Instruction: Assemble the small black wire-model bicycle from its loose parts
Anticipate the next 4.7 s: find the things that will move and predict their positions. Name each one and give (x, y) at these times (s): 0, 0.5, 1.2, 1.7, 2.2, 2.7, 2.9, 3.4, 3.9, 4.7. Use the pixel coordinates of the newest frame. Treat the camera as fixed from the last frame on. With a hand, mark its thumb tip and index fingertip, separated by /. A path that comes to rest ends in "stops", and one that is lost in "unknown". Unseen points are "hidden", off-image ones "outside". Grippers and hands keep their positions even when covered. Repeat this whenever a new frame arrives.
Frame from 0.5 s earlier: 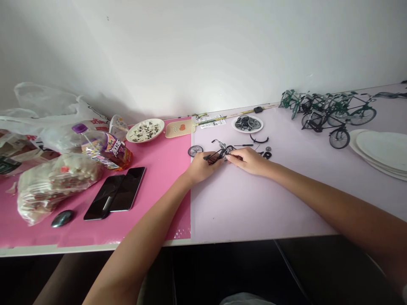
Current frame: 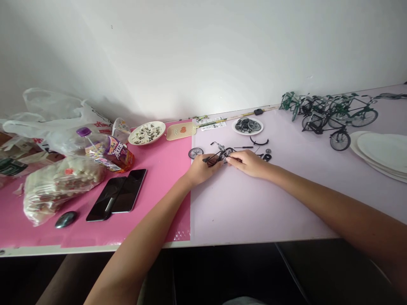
partly assembled black model bicycle: (219, 156) (219, 155) (218, 156) (219, 156) (219, 157) (219, 155) (219, 155) (218, 155) (218, 154) (228, 155)
left hand: (224, 162)/(210, 167) (223, 162)/(209, 167) (224, 160)/(211, 167) (221, 160)/(217, 168) (221, 158)/(221, 164) (220, 158)/(220, 163) (220, 157)/(220, 163) (219, 158)/(220, 163) (219, 158)/(220, 163) (227, 167)/(233, 148)
right hand: (227, 160)/(235, 167) (226, 161)/(238, 166) (226, 157)/(234, 166) (228, 155)/(237, 166) (227, 156)/(236, 165) (227, 156)/(233, 163) (228, 154)/(237, 163) (229, 153)/(233, 159) (229, 154)/(235, 161) (234, 143)/(235, 148)

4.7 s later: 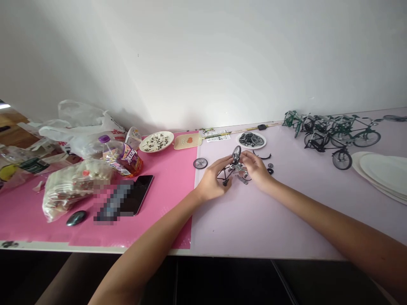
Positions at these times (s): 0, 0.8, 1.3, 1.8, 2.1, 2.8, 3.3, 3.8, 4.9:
partly assembled black model bicycle: (231, 167) (224, 172) (229, 176) (230, 177) (231, 177) (230, 177) (217, 166) (211, 163) (212, 164)
left hand: (230, 179)/(237, 161) (226, 161)/(228, 161) (235, 170)/(230, 170) (234, 170)/(228, 168) (235, 172)/(230, 169) (235, 175)/(233, 172) (221, 158)/(214, 165) (217, 156)/(209, 163) (218, 157)/(211, 164)
right hand: (237, 156)/(239, 161) (231, 162)/(229, 167) (229, 167)/(238, 174) (231, 169)/(236, 173) (231, 172)/(236, 173) (232, 170)/(243, 173) (243, 150)/(248, 162) (241, 161)/(240, 165) (242, 160)/(238, 164)

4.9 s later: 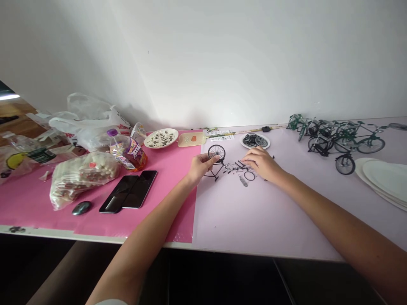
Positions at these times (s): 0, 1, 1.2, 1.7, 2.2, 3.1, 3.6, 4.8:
partly assembled black model bicycle: (216, 163) (215, 162) (216, 162) (216, 162) (216, 159) (223, 161) (225, 164) (226, 164)
left hand: (222, 156)/(215, 163) (222, 155)/(216, 161) (222, 155)/(216, 161) (222, 155)/(217, 162) (220, 155)/(216, 158) (226, 164)/(225, 160) (227, 166)/(229, 162) (226, 168)/(230, 162)
right hand: (245, 160)/(241, 164) (245, 161)/(242, 162) (240, 165)/(235, 168) (239, 169)/(233, 171) (246, 161)/(236, 159) (234, 168)/(229, 167) (231, 170)/(230, 171) (231, 170)/(228, 171)

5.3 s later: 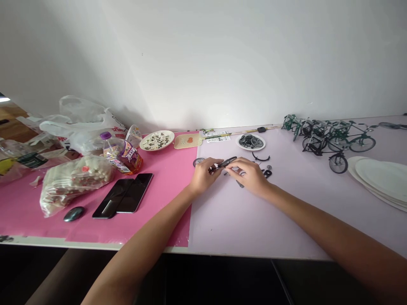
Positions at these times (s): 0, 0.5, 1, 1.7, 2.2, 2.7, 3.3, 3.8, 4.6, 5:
right hand: (228, 170)/(225, 171) (228, 169)/(227, 171) (227, 169)/(227, 171) (229, 166)/(232, 168) (229, 166)/(232, 167) (230, 165)/(230, 167) (230, 168)/(230, 170) (231, 167)/(229, 168) (231, 165)/(231, 165) (231, 164)/(238, 156)

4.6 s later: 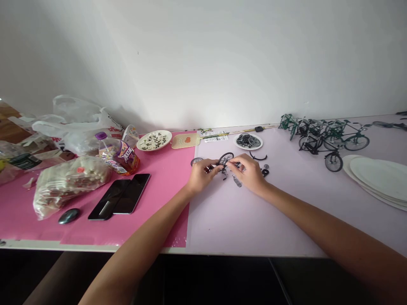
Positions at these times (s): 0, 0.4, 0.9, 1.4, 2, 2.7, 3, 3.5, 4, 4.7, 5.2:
partly assembled black model bicycle: (222, 163) (222, 163) (223, 164) (224, 164) (224, 165) (226, 166) (215, 160) (208, 158) (208, 156) (218, 166) (219, 165)
left hand: (224, 167)/(221, 164) (224, 166)/(221, 164) (223, 167)/(222, 165) (222, 167)/(222, 166) (222, 168)/(222, 165) (220, 170)/(228, 163) (212, 163)/(215, 156) (209, 160)/(210, 155) (205, 161)/(207, 156) (227, 170)/(222, 170) (228, 169)/(222, 169)
right hand: (229, 164)/(229, 165) (229, 164)/(235, 155) (229, 166)/(232, 154) (230, 165)/(232, 158) (228, 166)/(226, 161) (228, 168)/(230, 162) (230, 165)/(229, 165) (225, 173)/(228, 178) (226, 169)/(226, 173) (228, 166)/(227, 169) (229, 165)/(227, 168)

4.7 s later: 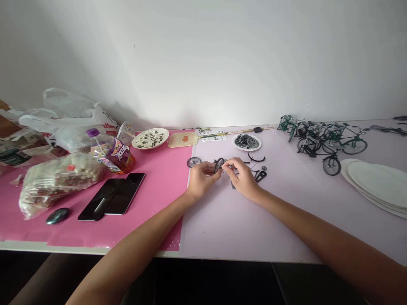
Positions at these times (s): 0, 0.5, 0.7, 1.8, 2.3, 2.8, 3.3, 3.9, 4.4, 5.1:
right hand: (226, 167)/(225, 170) (226, 167)/(225, 169) (225, 167)/(223, 169) (226, 167)/(223, 169) (225, 168)/(221, 169) (224, 169)/(219, 170) (225, 168)/(227, 176) (224, 169)/(229, 178) stops

